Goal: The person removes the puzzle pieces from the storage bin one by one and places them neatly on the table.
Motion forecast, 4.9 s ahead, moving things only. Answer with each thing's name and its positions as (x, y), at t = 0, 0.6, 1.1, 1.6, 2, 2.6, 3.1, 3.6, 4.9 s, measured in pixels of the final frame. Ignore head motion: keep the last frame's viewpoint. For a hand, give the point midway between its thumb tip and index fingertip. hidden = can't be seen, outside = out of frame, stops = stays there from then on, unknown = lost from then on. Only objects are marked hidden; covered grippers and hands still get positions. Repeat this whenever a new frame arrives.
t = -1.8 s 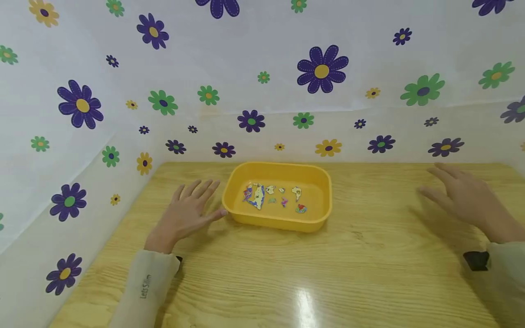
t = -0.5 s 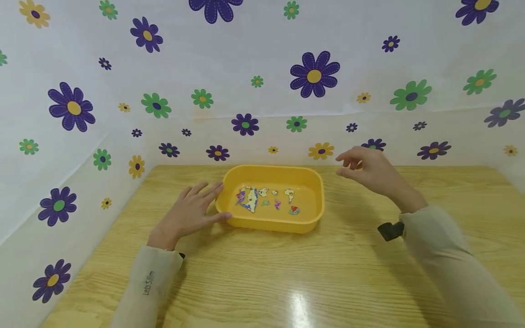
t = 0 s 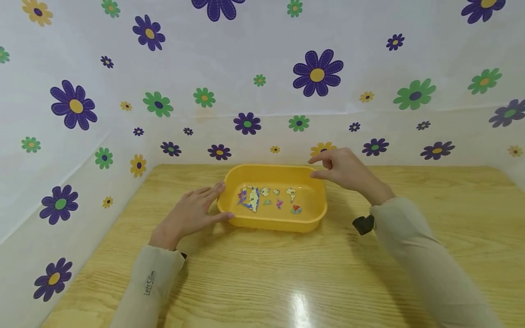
red and blue boat puzzle piece: (296, 210) (296, 210) (296, 210) (296, 209) (296, 209) (295, 195) (313, 179) (336, 176) (356, 194)
right hand: (310, 170) (297, 186) (293, 197) (298, 207) (297, 210) (296, 195) (312, 181) (335, 179) (355, 192)

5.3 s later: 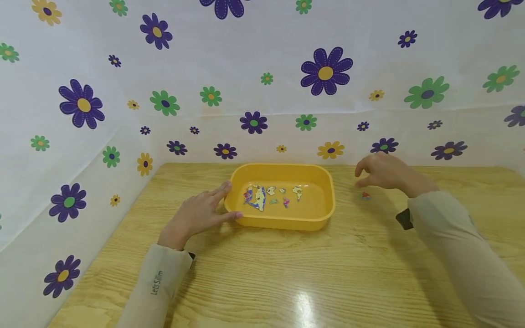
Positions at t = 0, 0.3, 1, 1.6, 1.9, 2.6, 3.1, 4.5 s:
curved cream puzzle piece: (298, 191) (298, 191) (298, 191) (298, 191) (298, 191) (298, 190) (298, 190) (308, 173)
right hand: (353, 182) (337, 176) (311, 176) (299, 182) (299, 185) (298, 193) (299, 195) (306, 179)

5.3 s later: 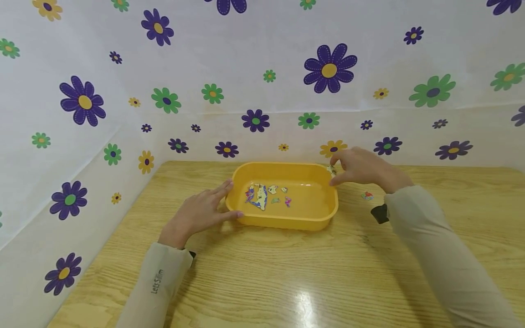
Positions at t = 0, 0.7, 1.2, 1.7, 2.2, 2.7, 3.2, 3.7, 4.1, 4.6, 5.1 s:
curved cream puzzle piece: (332, 169) (355, 172) (370, 181) (379, 189) (382, 190) stops
right hand: (328, 175) (352, 177) (365, 185) (376, 192) (380, 193) (380, 193) (374, 185) (354, 175) (339, 170) (320, 171) (306, 177)

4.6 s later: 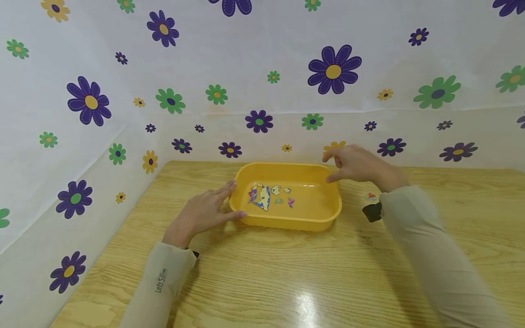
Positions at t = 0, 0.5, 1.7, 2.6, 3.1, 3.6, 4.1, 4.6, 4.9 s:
pink and purple puzzle piece: (291, 202) (291, 202) (291, 202) (291, 203) (291, 202) (295, 194) (309, 186) (326, 184) (336, 182)
right hand: (323, 171) (309, 177) (291, 201) (290, 205) (292, 203) (295, 193) (307, 188) (323, 184) (333, 183)

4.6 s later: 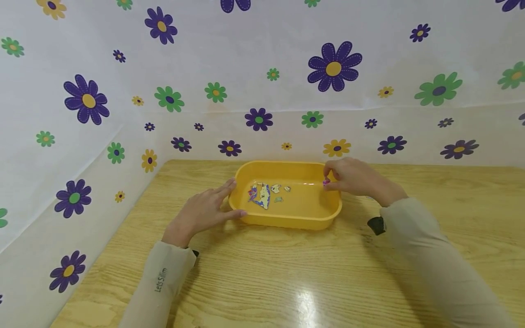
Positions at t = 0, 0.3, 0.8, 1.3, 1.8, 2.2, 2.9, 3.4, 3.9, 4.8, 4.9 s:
pink and purple puzzle piece: (326, 182) (337, 180) (359, 178) (383, 182) (399, 189) (402, 194) stops
right hand: (323, 183) (333, 181) (355, 179) (379, 183) (394, 189) (398, 192) (377, 177) (347, 170) (326, 170) (300, 179) (298, 180)

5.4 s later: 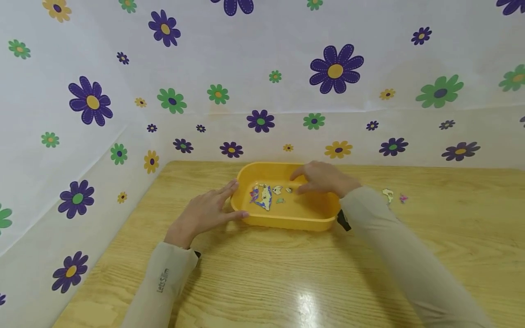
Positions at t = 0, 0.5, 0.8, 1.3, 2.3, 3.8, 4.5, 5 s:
tiny cream puzzle piece: (289, 190) (289, 190) (289, 190) (291, 194) (312, 181) (378, 177) (405, 187) (413, 193)
right hand: (294, 186) (292, 188) (291, 190) (293, 196) (312, 182) (374, 180) (401, 188) (411, 194)

